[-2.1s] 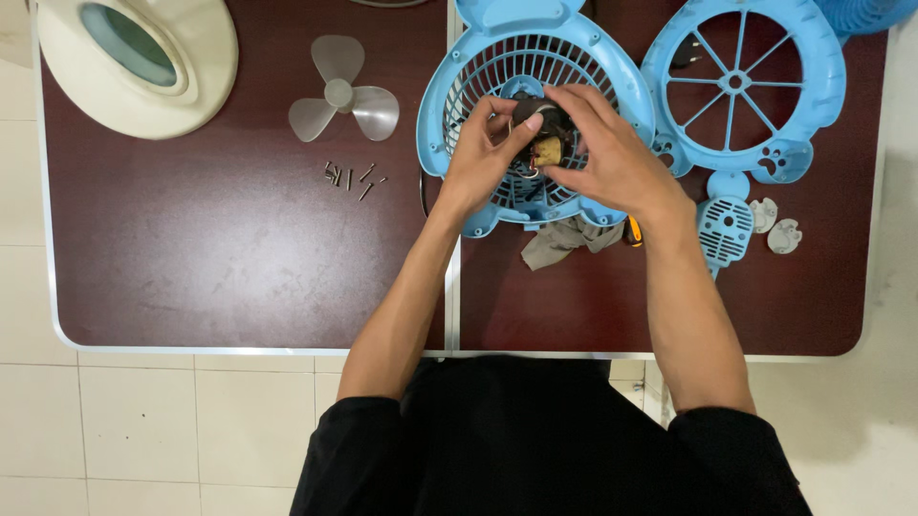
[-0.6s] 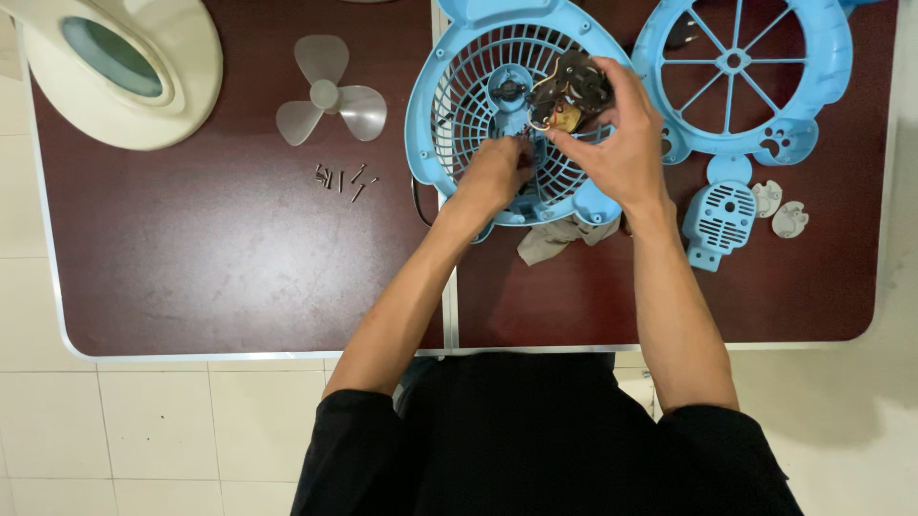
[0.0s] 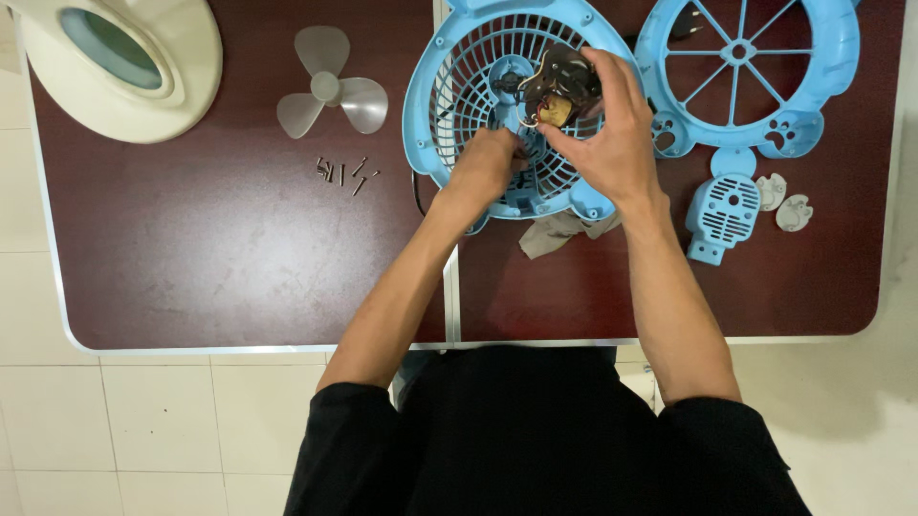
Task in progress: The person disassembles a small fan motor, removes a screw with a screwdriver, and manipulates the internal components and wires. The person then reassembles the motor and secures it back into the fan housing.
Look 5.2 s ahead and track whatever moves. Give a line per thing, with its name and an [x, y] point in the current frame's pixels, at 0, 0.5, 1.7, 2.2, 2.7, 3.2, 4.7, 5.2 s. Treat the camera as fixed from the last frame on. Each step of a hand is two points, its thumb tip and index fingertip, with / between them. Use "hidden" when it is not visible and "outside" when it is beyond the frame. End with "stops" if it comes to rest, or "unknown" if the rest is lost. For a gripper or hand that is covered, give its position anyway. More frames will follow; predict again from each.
small metal fan motor with yellow coil and wires: [561, 90] [559, 93] [553, 108] [553, 110] [549, 114] [546, 106] [542, 114] [540, 113]
blue fan housing with rear grille: [514, 110] [508, 114] [508, 119] [507, 121] [507, 121] [510, 120] [503, 132] [502, 131]
left hand: [518, 161]/[518, 152] [517, 174]/[518, 176] [504, 177]/[508, 175] [512, 182]/[510, 174] [504, 182]/[512, 175] [486, 182]/[492, 180] [488, 197]/[515, 192] [483, 204]/[517, 189]
right hand: [541, 128]/[585, 56] [541, 130]/[581, 53] [539, 144]/[572, 70] [538, 145]/[570, 73] [536, 150]/[565, 79] [533, 141]/[562, 70] [529, 144]/[560, 81] [527, 146]/[558, 81]

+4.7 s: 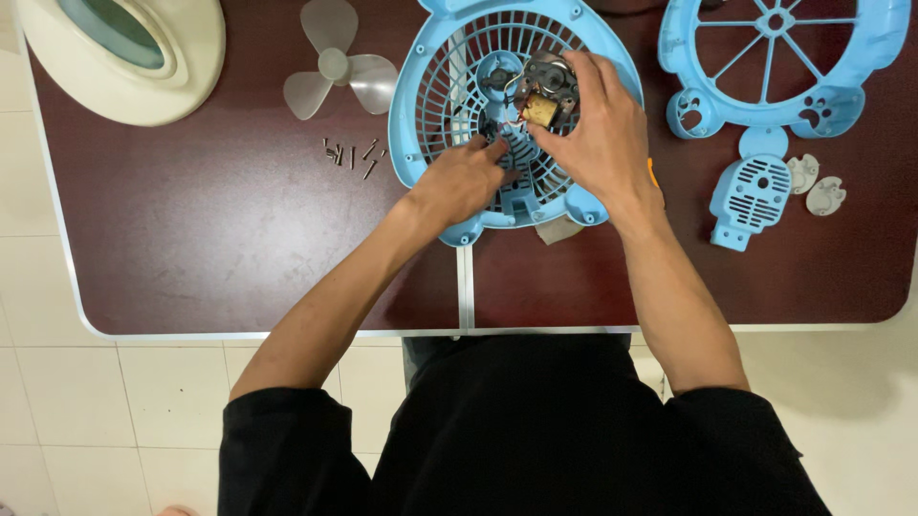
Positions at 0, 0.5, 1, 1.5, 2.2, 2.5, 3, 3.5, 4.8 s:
small metal fan motor with yellow coil and wires: [546, 92] [543, 91] [546, 91] [546, 94] [549, 101] [545, 103] [535, 115] [537, 117] [543, 104]
left hand: [488, 180]/[518, 175] [484, 187]/[520, 171] [488, 183]/[509, 178] [504, 182]/[492, 185] [465, 177]/[480, 173] [495, 148]/[483, 141] [490, 149]/[489, 117] [494, 133]/[497, 112] [499, 133]/[500, 131]
right hand: [531, 125]/[566, 54] [529, 127]/[565, 55] [530, 123]/[567, 52] [532, 128]/[567, 56] [535, 138]/[561, 63] [533, 142]/[556, 65] [532, 156]/[543, 73] [533, 155]/[544, 77] [530, 142]/[549, 67]

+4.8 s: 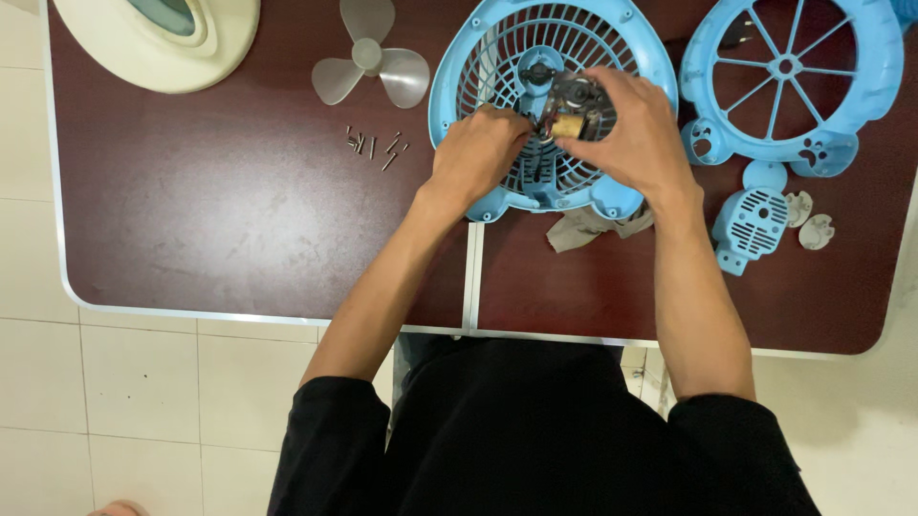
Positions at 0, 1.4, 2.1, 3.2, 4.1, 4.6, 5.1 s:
small metal fan motor with yellow coil and wires: [574, 109] [549, 125] [547, 119] [548, 107] [539, 87] [554, 77] [541, 90]
left hand: [528, 133]/[529, 132] [515, 126]/[519, 115] [523, 112]/[520, 79] [523, 87]/[525, 81] [517, 93]/[521, 54] [526, 91]/[535, 55] [524, 78]/[542, 76]
right hand: [558, 144]/[584, 76] [546, 162]/[559, 91] [545, 160]/[554, 77] [545, 150]/[553, 68] [541, 134]/[551, 68] [554, 112]/[575, 70] [534, 131]/[565, 94]

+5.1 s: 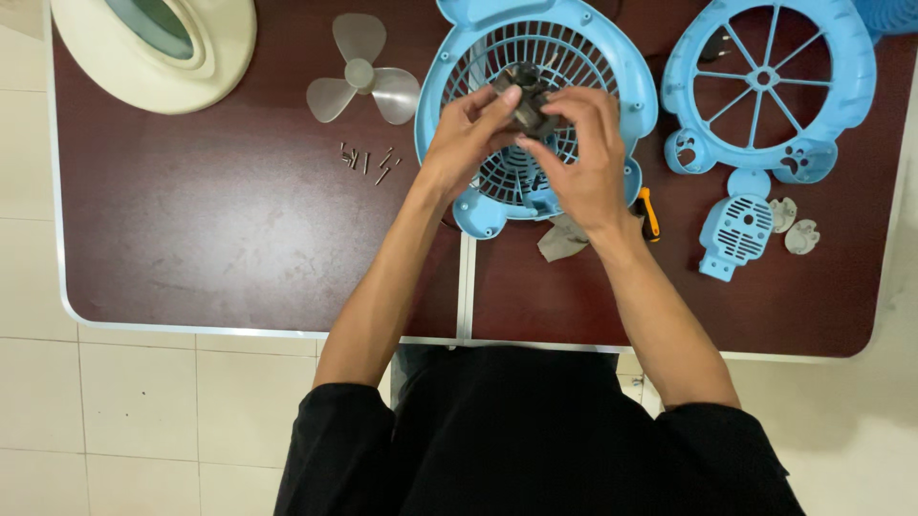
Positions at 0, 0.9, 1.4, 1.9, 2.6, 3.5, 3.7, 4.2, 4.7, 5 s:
small metal fan motor with yellow coil and wires: [526, 105] [524, 116] [523, 119] [544, 103] [541, 107] [527, 120] [528, 122] [530, 130] stops
left hand: [510, 93]/[527, 92] [487, 137]/[517, 79] [491, 148]/[520, 78] [520, 102]/[522, 77] [524, 147]/[513, 72] [510, 151]/[508, 98] [507, 155]/[509, 94] [510, 167]/[511, 100] stops
right hand: [520, 142]/[548, 107] [518, 165]/[559, 125] [518, 168]/[554, 134] [533, 135]/[560, 93] [554, 118]/[544, 104] [544, 158]/[547, 130] [542, 160]/[552, 136] [540, 165]/[554, 140] [548, 176]/[549, 96] [544, 176]/[546, 96]

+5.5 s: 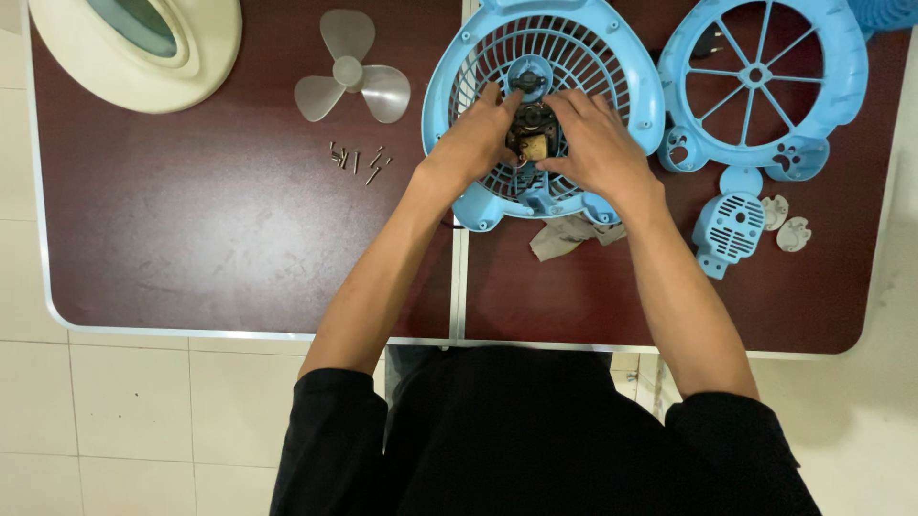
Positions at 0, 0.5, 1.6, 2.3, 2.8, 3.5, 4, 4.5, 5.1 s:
small metal fan motor with yellow coil and wires: [532, 133] [531, 132] [533, 132] [556, 119] [552, 102] [560, 91] [552, 95] [550, 104] [541, 108]
left hand: [510, 170]/[517, 93] [507, 165]/[516, 101] [511, 162]/[512, 106] [547, 149]/[543, 59] [542, 130]/[538, 75] [492, 146]/[529, 65] [524, 108]/[527, 68] [524, 116]/[518, 69] [512, 114]/[511, 71]
right hand: [542, 175]/[549, 98] [541, 176]/[547, 91] [534, 175]/[545, 88] [546, 159]/[567, 86] [548, 152]/[595, 83] [550, 128]/[569, 90] [577, 115]/[562, 91] [572, 123]/[555, 94] [547, 151]/[549, 94]

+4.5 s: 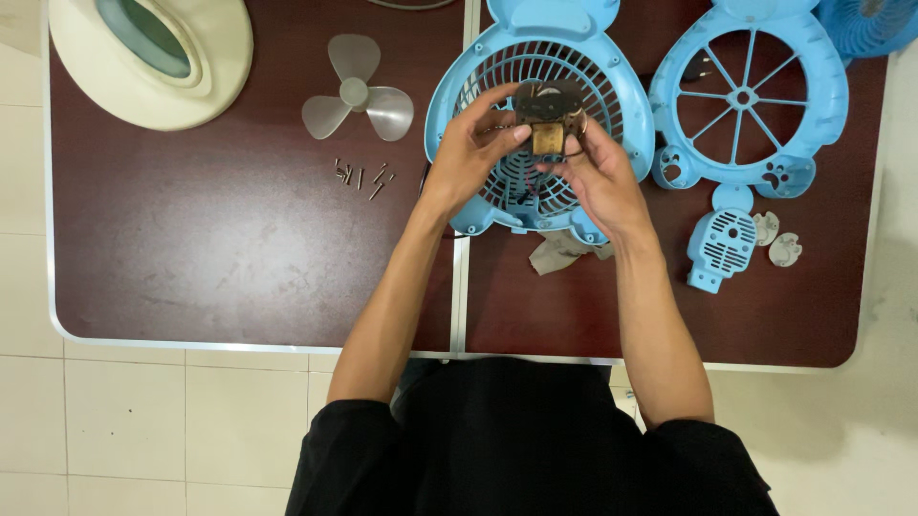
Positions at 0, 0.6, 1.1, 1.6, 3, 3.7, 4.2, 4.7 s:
small metal fan motor with yellow coil and wires: [548, 120] [540, 124] [532, 116] [521, 108] [503, 106] [500, 124] [496, 128] [489, 124]
left hand: [524, 132]/[518, 87] [512, 130]/[512, 89] [504, 122]/[501, 87] [493, 119]/[492, 86] [481, 114]/[490, 81] [499, 131]/[504, 92] [483, 129]/[505, 99] [476, 121]/[502, 91]
right hand: [570, 138]/[553, 111] [546, 164]/[547, 110] [578, 130]/[567, 131] [552, 144]/[562, 133] [601, 130]/[614, 103] [539, 160]/[543, 136] [533, 155]/[543, 129] [534, 155]/[542, 138]

